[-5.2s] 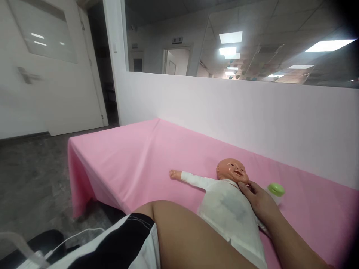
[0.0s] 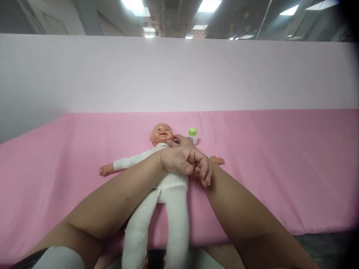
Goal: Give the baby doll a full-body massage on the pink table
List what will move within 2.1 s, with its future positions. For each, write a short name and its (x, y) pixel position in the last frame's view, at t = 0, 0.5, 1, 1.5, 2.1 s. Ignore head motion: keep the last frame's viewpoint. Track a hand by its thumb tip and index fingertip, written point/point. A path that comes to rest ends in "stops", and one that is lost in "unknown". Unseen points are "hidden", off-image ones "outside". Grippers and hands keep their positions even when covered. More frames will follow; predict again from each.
left hand: (189, 170)/(201, 175) (203, 181)/(205, 183) (204, 183)/(202, 184) (206, 184)/(201, 185) (206, 182)/(203, 186)

